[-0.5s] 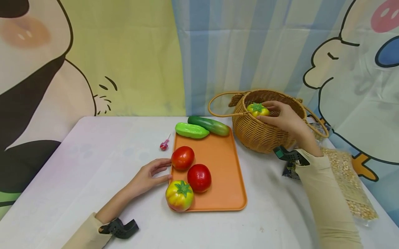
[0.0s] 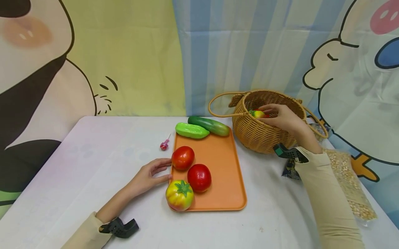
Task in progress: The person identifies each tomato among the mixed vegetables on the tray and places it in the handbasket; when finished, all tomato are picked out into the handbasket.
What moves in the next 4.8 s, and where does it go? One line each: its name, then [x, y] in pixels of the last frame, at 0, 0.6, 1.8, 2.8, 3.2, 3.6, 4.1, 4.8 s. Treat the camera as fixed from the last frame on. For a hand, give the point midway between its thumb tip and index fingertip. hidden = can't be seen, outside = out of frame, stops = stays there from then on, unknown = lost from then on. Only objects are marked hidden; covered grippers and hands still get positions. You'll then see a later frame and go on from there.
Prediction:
right hand: [258, 114] [257, 114] [263, 113] [222, 146] [210, 159] [201, 172] [197, 180] [203, 180]

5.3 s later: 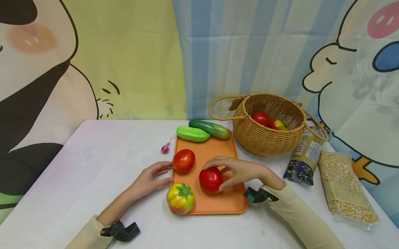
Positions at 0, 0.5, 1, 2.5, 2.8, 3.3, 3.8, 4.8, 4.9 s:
dark red tomato: [211, 180] [217, 171] [228, 157] [267, 121] [270, 115] [273, 115] [270, 115] hidden hidden
right hand: [209, 181] [216, 172] [229, 158] [272, 122] [273, 117] [275, 114] [272, 113] [269, 117] [269, 118]

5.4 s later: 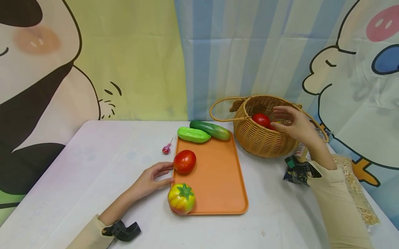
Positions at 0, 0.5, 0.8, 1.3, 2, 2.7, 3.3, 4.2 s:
right hand: [271, 117] [273, 117] [273, 117] [265, 119] [235, 137] [202, 170] [184, 198] [185, 207]

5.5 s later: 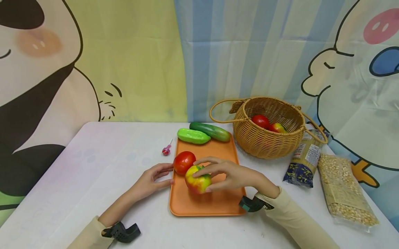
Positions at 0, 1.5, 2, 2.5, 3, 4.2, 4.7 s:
yellow-green tomato: [198, 179] [247, 125] [265, 116] [268, 115] [267, 116] [266, 118] hidden
right hand: [199, 185] [252, 129] [269, 117] [270, 115] [265, 118] stops

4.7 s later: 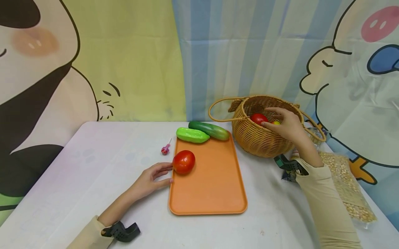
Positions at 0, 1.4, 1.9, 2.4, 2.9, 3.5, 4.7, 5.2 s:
right hand: [262, 117] [253, 112] [243, 115] [226, 125] [207, 140] [192, 154] [185, 163] [187, 161]

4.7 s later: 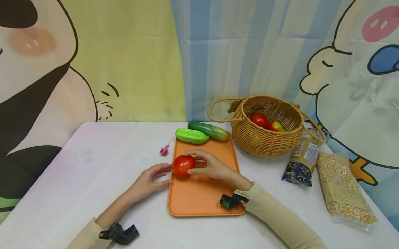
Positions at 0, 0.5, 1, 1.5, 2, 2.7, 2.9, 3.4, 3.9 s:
bright red tomato: [183, 167] [186, 165] [190, 156] [197, 146] [209, 134] [226, 120] [232, 117] [248, 110] [261, 107]
right hand: [184, 164] [186, 162] [192, 153] [200, 143] [212, 133] [232, 118] [238, 115] [254, 108] [266, 105]

